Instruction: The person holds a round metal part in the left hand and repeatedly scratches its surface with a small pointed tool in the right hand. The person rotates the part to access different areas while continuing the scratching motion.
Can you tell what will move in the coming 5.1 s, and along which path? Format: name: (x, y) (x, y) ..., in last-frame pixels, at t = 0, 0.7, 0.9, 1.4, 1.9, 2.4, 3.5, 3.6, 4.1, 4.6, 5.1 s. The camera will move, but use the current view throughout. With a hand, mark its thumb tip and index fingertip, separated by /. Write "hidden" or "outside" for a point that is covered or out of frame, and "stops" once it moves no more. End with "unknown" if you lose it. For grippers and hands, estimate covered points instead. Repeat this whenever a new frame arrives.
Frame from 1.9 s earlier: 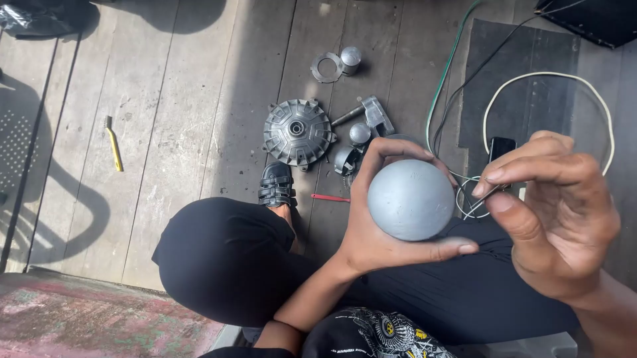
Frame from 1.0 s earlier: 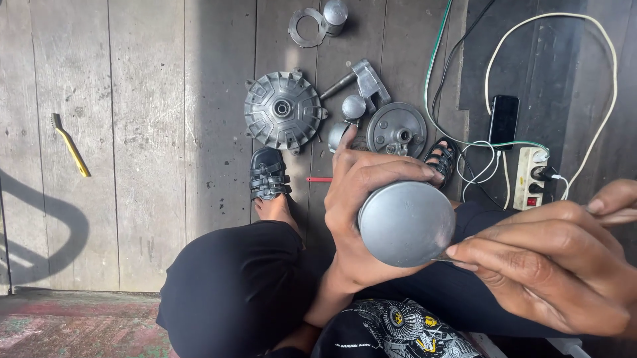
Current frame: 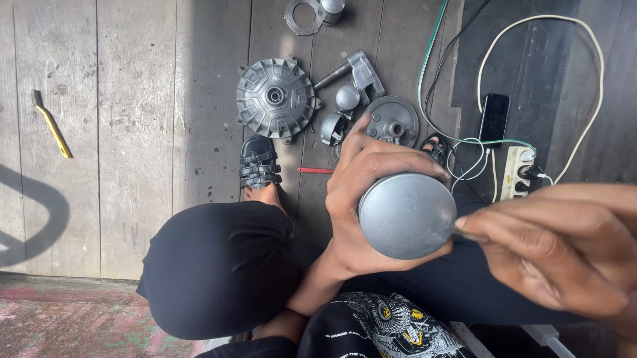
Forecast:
large silver piston: (407, 216) (401, 217) (400, 216) (398, 214) (396, 205) (397, 205) (401, 214) (400, 212) (402, 208) (406, 210) (401, 207)
small pointed metal blade: (457, 232) (440, 246) (444, 219) (440, 210) (438, 199) (439, 197) (431, 219) (430, 217) (431, 206) (429, 214) (428, 212)
left hand: (458, 246)/(430, 173) (455, 248)/(421, 178) (452, 245)/(423, 176) (450, 235)/(420, 176) (447, 227)/(415, 167) (448, 227)/(414, 166) (455, 237)/(421, 175) (452, 234)/(419, 175) (453, 239)/(423, 171) (459, 236)/(428, 173) (453, 229)/(419, 170)
right hand: (474, 223)/(462, 215) (477, 232)/(445, 223) (461, 211)/(453, 201) (460, 201)/(452, 194) (454, 188)/(448, 181) (455, 189)/(453, 180) (449, 212)/(437, 200) (447, 210)/(434, 199) (446, 196)/(441, 190) (443, 211)/(436, 197) (446, 212)/(443, 199)

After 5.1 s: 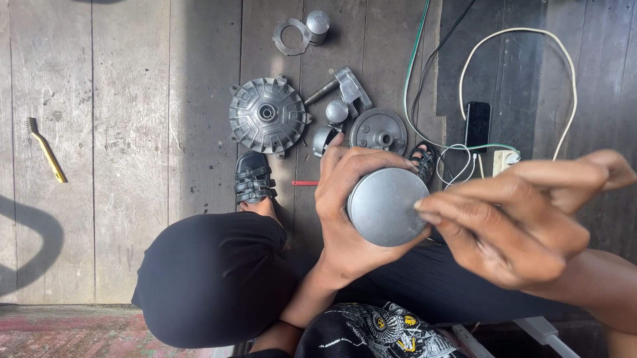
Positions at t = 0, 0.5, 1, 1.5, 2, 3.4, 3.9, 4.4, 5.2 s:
large silver piston: (389, 207) (389, 211) (390, 210) (391, 210) (393, 219) (404, 225) (398, 226) (395, 224) (391, 221)
small pointed metal blade: (415, 211) (422, 202) (417, 206) (416, 205) (435, 220) (428, 246) (426, 245) (425, 245) (414, 261)
left hand: (437, 224)/(403, 172) (439, 238)/(404, 176) (438, 226)/(406, 174) (437, 232)/(406, 174) (452, 243)/(410, 176) (430, 230)/(419, 181) (422, 241)/(412, 182) (423, 239)/(407, 180) (417, 239)/(404, 178)
right hand: (431, 209)/(428, 198) (436, 195)/(434, 188) (430, 200)/(423, 193) (430, 200)/(424, 192) (452, 214)/(442, 208) (474, 267)/(443, 241) (465, 275)/(440, 245) (466, 269)/(439, 241) (472, 246)/(430, 257)

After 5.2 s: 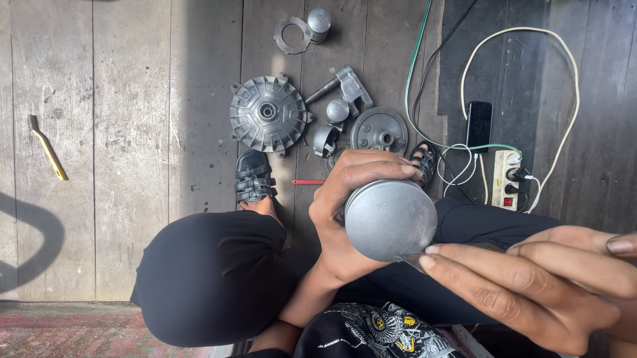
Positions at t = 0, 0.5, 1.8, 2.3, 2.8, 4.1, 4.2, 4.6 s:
large silver piston: (391, 220) (386, 219) (382, 210) (381, 213) (384, 211) (388, 204) (386, 208) (381, 201)
small pointed metal blade: (414, 261) (408, 259) (430, 226) (438, 221) (434, 218) (427, 221) (408, 251) (429, 220)
left hand: (417, 238)/(405, 176) (415, 237)/(394, 174) (421, 235)/(390, 167) (428, 242)/(390, 168) (425, 238)/(391, 166) (419, 228)/(393, 159) (404, 252)/(388, 164) (413, 225)/(374, 154)
right hand: (473, 245)/(431, 257) (480, 242)/(429, 261) (461, 235)/(442, 221) (461, 231)/(454, 216) (456, 224)/(447, 214) (459, 237)/(438, 220) (465, 243)/(425, 248) (459, 229)/(444, 215)

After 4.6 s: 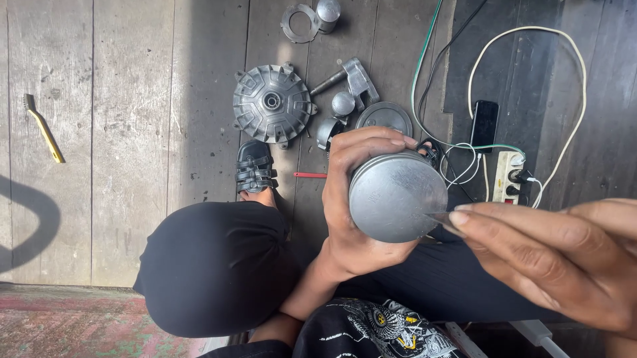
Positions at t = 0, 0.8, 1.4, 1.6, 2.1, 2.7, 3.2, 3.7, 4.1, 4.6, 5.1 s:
large silver piston: (398, 198) (397, 196) (397, 194) (396, 192) (397, 192) (397, 185) (400, 181) (399, 181) (404, 182) stops
small pointed metal blade: (443, 219) (444, 216) (427, 236) (431, 232) (425, 238) (448, 195) (445, 192) (439, 189) (415, 228) (419, 226) (423, 218)
left hand: (430, 225)/(392, 149) (437, 214)/(389, 150) (435, 226)/(391, 149) (438, 213)/(393, 148) (437, 227)/(392, 148) (441, 206)/(395, 141) (440, 202)/(397, 137) (437, 198)/(398, 137) (438, 212)/(403, 139) (438, 211)/(404, 140) (438, 205)/(403, 142)
right hand: (473, 229)/(459, 215) (473, 231)/(459, 215) (462, 255)/(441, 231) (463, 245)/(444, 228) (457, 255)/(440, 233) (464, 206)/(465, 188) (464, 203)/(457, 187) (461, 194)/(453, 181) (461, 243)/(433, 221) (456, 227)/(436, 220) (456, 235)/(437, 213)

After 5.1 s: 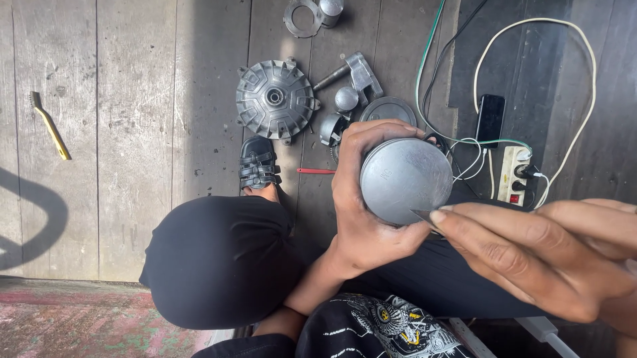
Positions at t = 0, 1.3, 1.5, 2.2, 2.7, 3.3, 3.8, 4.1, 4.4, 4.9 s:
large silver piston: (406, 182) (407, 181) (411, 181) (409, 187) (407, 187) (408, 185) (411, 200) (414, 205) (420, 213) (418, 211)
small pointed metal blade: (425, 216) (421, 222) (414, 228) (430, 215) (433, 208) (424, 219) (428, 244) (434, 254) (441, 264) (457, 231)
left hand: (440, 203)/(404, 138) (438, 207)/(409, 138) (442, 206)/(411, 140) (447, 208)/(413, 144) (452, 204)/(410, 144) (443, 210)/(410, 144) (447, 236)/(423, 157) (447, 242)/(425, 163) (449, 250)/(435, 171) (457, 230)/(430, 167)
right hand: (458, 233)/(439, 210) (449, 234)/(431, 212) (474, 223)/(435, 210) (454, 236)/(444, 209) (454, 228)/(442, 201) (455, 237)/(437, 217) (500, 239)/(445, 242) (503, 252)/(450, 253) (515, 268)/(457, 268) (510, 305)/(475, 243)

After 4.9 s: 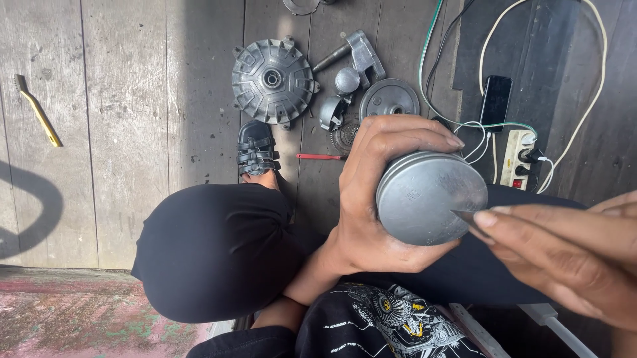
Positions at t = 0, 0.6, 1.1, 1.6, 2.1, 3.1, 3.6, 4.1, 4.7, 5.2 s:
large silver piston: (431, 198) (427, 187) (423, 183) (420, 186) (423, 182) (416, 171) (413, 173) (423, 169) (442, 173) (444, 173)
small pointed metal blade: (468, 218) (447, 210) (443, 202) (451, 189) (443, 200) (418, 214) (428, 214) (467, 205) (487, 207) (496, 213)
left hand: (473, 218)/(446, 149) (469, 201)/(436, 139) (470, 201)/(430, 134) (465, 203)/(427, 137) (467, 205)/(427, 132) (445, 191)/(413, 125) (453, 203)/(409, 129) (471, 207)/(421, 117) (455, 209)/(422, 166) (451, 214)/(425, 172)
right hand: (522, 294)/(488, 231) (471, 229)/(463, 218) (470, 224)/(457, 204) (474, 201)/(469, 181) (465, 216)/(454, 197) (472, 232)/(442, 206) (461, 217)/(441, 215) (479, 208)/(477, 192) (504, 200)/(500, 193) (509, 209)/(505, 197)

